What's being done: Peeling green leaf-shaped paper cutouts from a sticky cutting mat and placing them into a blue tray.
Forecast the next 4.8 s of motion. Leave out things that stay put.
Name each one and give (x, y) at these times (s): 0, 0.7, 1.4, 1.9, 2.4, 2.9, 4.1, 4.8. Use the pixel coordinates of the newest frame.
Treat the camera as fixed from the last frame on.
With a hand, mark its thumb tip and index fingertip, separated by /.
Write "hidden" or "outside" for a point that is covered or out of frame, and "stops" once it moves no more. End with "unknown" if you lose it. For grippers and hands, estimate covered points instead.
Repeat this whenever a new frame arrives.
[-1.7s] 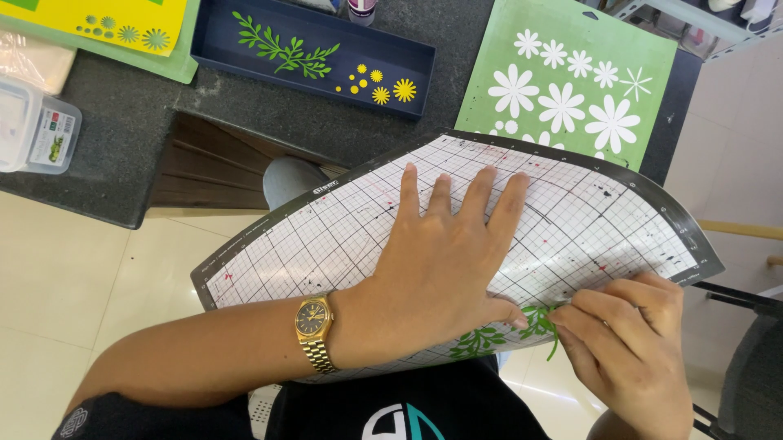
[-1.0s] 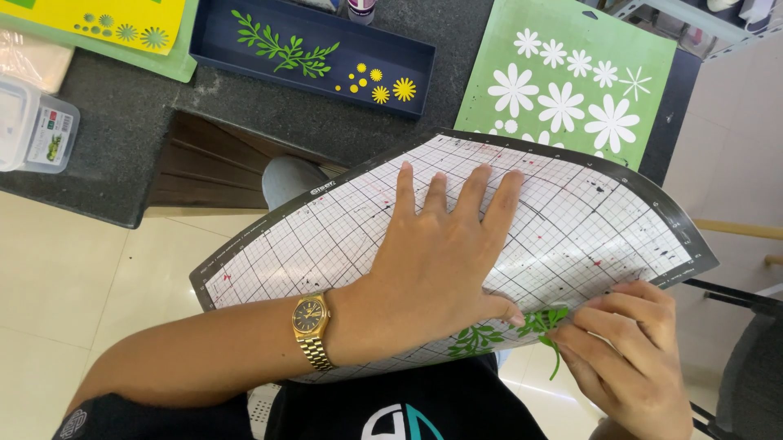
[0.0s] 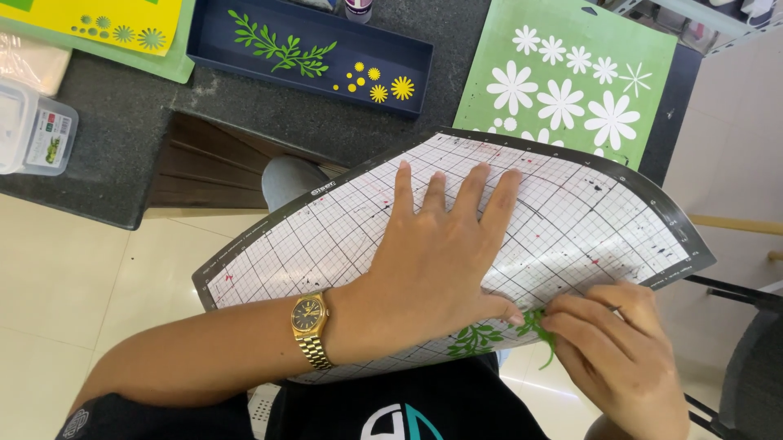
white gridded cutting mat: (469, 254) (467, 255) (468, 256) (468, 256) (470, 257) (470, 254) (467, 252) (468, 277)
green paper leaf sprig: (536, 328) (531, 331) (537, 333) (544, 336) (547, 341) (547, 341) (544, 338) (542, 349)
left hand: (520, 324)/(515, 173) (529, 313)/(511, 171) (531, 312)/(517, 173) (531, 311)/(515, 173) (531, 313)/(516, 174) (530, 315)/(519, 175) (534, 302)/(514, 161) (532, 314)/(510, 184)
right hand: (545, 322)/(548, 316) (547, 325)/(548, 324) (553, 332)/(550, 335) (560, 339)/(553, 342) (557, 346)/(556, 351) (556, 324)/(552, 320) (553, 319)/(555, 327) (545, 326)/(547, 333)

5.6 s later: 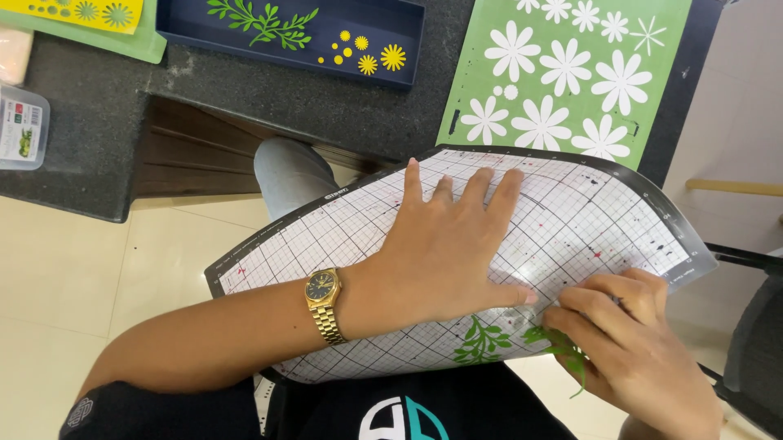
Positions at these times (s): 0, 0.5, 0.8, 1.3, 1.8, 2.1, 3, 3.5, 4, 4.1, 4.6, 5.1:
white gridded cutting mat: (471, 263) (468, 259) (471, 261) (467, 259) (476, 302) (470, 306) (473, 302) stops
green paper leaf sprig: (557, 342) (556, 342) (553, 351) (548, 343) (553, 383) (547, 383) (568, 397) (563, 391) (570, 397) (569, 397) (565, 391) (572, 403)
green paper leaf sprig: (482, 341) (478, 336) (478, 339) (475, 332) (479, 376) stops
left hand: (536, 304)/(519, 173) (533, 299)/(517, 166) (534, 301)/(518, 167) (531, 297)/(511, 166) (539, 330)/(517, 209) (537, 332)/(514, 216) (538, 331)/(514, 207) stops
right hand: (559, 335)/(546, 319) (562, 337)/(553, 316) (554, 338)/(554, 330) (537, 325)/(548, 326) (543, 361)/(553, 364) (541, 370)/(545, 363) (564, 385)/(556, 369) (572, 372)/(563, 361) (573, 378)/(568, 374) (571, 378)/(568, 374) (579, 370)/(564, 357) (598, 373)/(569, 368)

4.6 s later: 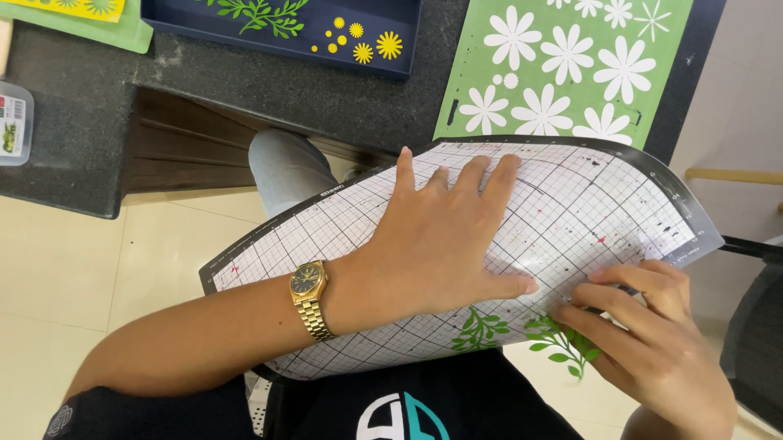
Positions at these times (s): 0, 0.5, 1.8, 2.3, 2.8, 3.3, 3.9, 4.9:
white gridded cutting mat: (470, 257) (469, 257) (474, 172) (605, 144) (583, 131) (561, 144) stops
green paper leaf sprig: (563, 342) (570, 352) (759, 387) outside outside outside outside (752, 188)
green paper leaf sprig: (480, 329) (480, 332) (494, 243) (635, 208) (603, 179) (590, 186) stops
left hand: (536, 288)/(514, 157) (536, 289)/(512, 155) (586, 183)/(561, 33) outside (712, 141)/(709, 43) outside/(777, 127) (757, 216)/(751, 216) (575, 214)/(594, 173)
right hand: (576, 320)/(562, 309) (595, 321)/(567, 320) (727, 369)/(724, 361) outside/(770, 337) (769, 308)/(753, 298) outside/(764, 284) (723, 266)/(715, 248) (659, 208)/(669, 217)

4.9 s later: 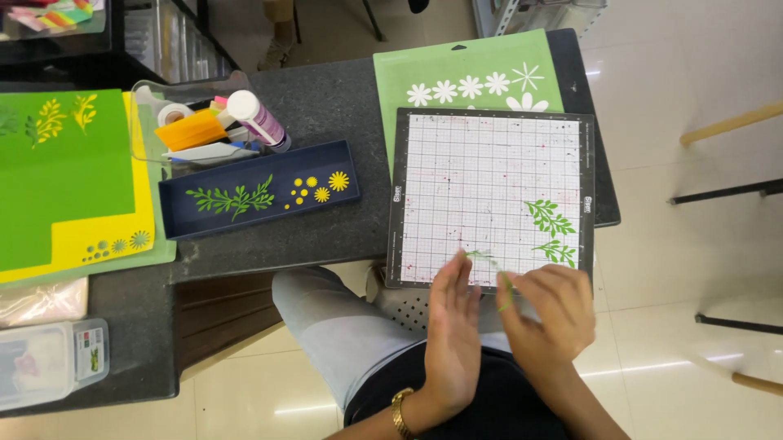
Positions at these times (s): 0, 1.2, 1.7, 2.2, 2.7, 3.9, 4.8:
white gridded cutting mat: (492, 199) (492, 199) (492, 199) (492, 199) (492, 199) (527, 224) (521, 327)
green paper leaf sprig: (492, 266) (396, 301) (379, 284) (260, 212) (191, 207) stops
green paper leaf sprig: (551, 219) (551, 219) (551, 219) (551, 219) (551, 219) (574, 263) (514, 401)
left hand: (434, 304)/(449, 262) (291, 332)/(330, 231) (283, 272)/(323, 214) (248, 207)/(262, 217) (146, 199)/(143, 196) (415, 225)/(404, 211) (439, 299)/(463, 290)
right hand: (500, 273)/(507, 278) outside/(363, 312) (377, 393)/(353, 278) (503, 304)/(494, 252) (546, 283)/(544, 256) (609, 309)/(617, 279) (562, 419)/(552, 410)

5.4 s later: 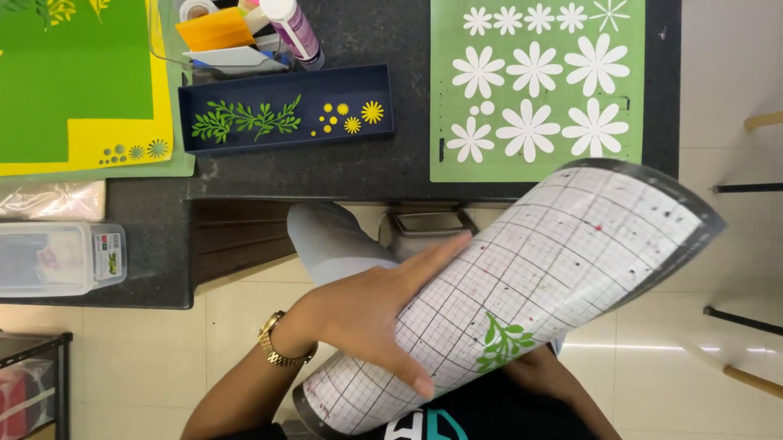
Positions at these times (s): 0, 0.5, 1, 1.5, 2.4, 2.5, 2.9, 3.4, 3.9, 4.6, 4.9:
white gridded cutting mat: (508, 293) (470, 310) (443, 322) (439, 326) (434, 324) stops
green paper leaf sprig: (504, 342) (462, 355) (474, 372) (471, 375) (467, 370) (470, 370) (470, 370) (466, 369) (464, 366) (471, 371) (472, 372)
left hand: (428, 399)/(468, 237) (421, 402)/(453, 258) (420, 413)/(459, 266) (422, 412)/(456, 269) (423, 403)/(452, 264) (423, 402)/(451, 263) (422, 400)/(449, 261) (422, 393)/(447, 259) stops

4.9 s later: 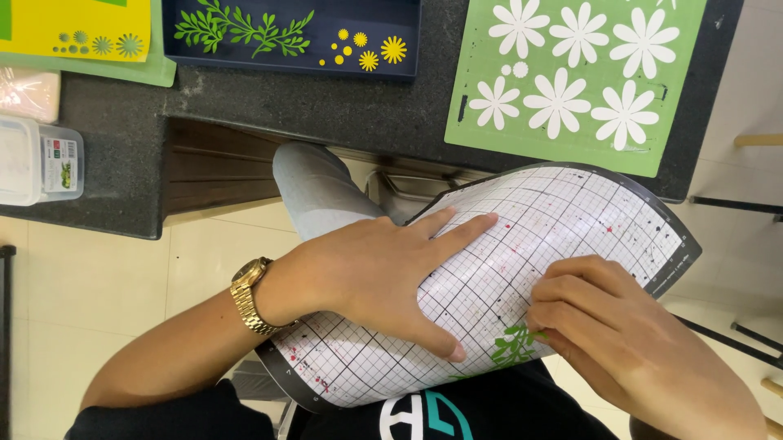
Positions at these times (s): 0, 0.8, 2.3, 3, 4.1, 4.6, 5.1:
white gridded cutting mat: (480, 284) (476, 283) (472, 286) (463, 282) (467, 293) stops
green paper leaf sprig: (515, 345) (512, 345) (514, 350) (509, 349) (509, 353) (509, 357) (507, 361)
right hand: (539, 345)/(528, 324) (536, 339)/(522, 318) (528, 352)/(520, 331) (512, 344)/(511, 326) (504, 346)/(503, 339) (503, 352)/(499, 343) (508, 346)/(502, 341)

